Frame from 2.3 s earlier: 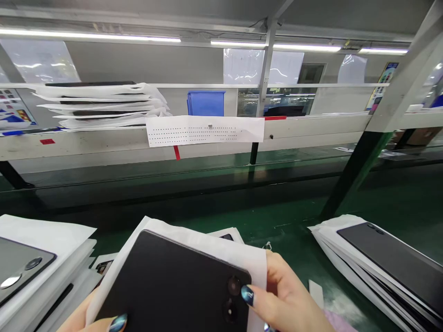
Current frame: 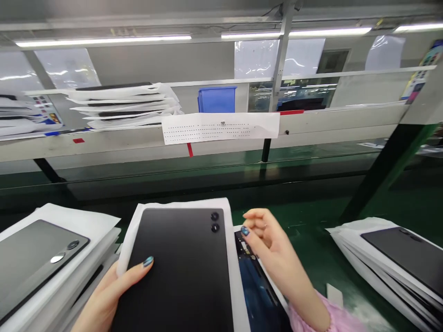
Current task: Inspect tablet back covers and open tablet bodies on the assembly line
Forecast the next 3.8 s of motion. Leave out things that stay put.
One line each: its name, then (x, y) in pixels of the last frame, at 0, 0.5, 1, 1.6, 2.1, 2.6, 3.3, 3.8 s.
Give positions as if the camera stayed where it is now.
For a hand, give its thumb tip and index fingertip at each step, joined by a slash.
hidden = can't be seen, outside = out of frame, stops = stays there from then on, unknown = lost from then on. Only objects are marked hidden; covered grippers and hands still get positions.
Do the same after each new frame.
black tablet shell on white foam sheet: (176, 277) (188, 246) (200, 263) (169, 269) (169, 274) (180, 275) (186, 273) (188, 272)
left hand: (155, 260)/(150, 239) (142, 238)/(156, 225) (127, 234)/(158, 217) (119, 244)/(144, 222) (122, 245)/(147, 219) (132, 241)/(138, 213) (138, 241)/(162, 222) (144, 238)/(169, 221)
right hand: (240, 228)/(241, 225) (228, 230)/(222, 230) (236, 291)/(212, 292) (232, 296)/(204, 317) (230, 311)/outside (227, 247)/(233, 261) (228, 248)/(233, 250) (234, 235)/(239, 239)

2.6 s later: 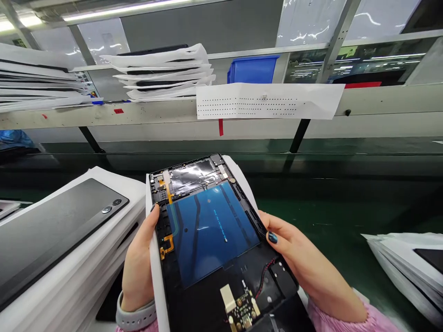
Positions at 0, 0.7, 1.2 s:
left hand: (167, 207)/(172, 183) (171, 208)/(192, 195) (177, 206)/(197, 196)
right hand: (260, 230)/(263, 243) (263, 230)/(264, 233) (269, 219)/(270, 224)

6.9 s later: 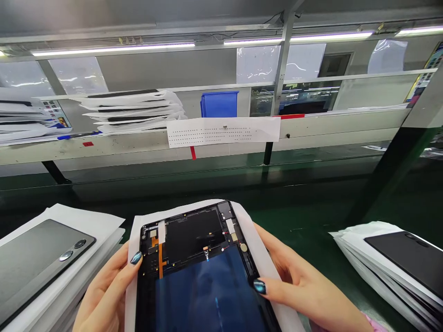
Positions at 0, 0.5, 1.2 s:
black tablet shell on white foam sheet: (204, 300) (227, 309) (239, 317)

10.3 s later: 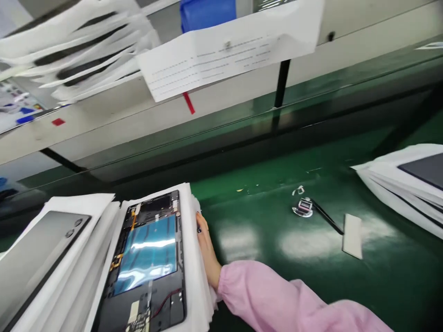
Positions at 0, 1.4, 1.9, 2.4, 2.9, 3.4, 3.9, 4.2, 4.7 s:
black tablet shell on white foam sheet: (426, 170) outside outside outside (280, 206) (256, 235) (271, 239) (272, 236) (274, 242)
right hand: (201, 230)/(199, 213) outside outside outside (320, 237)/(302, 212) (292, 201)/(287, 190) (284, 224)/(283, 224) (281, 220)/(284, 224) (289, 220)/(288, 229)

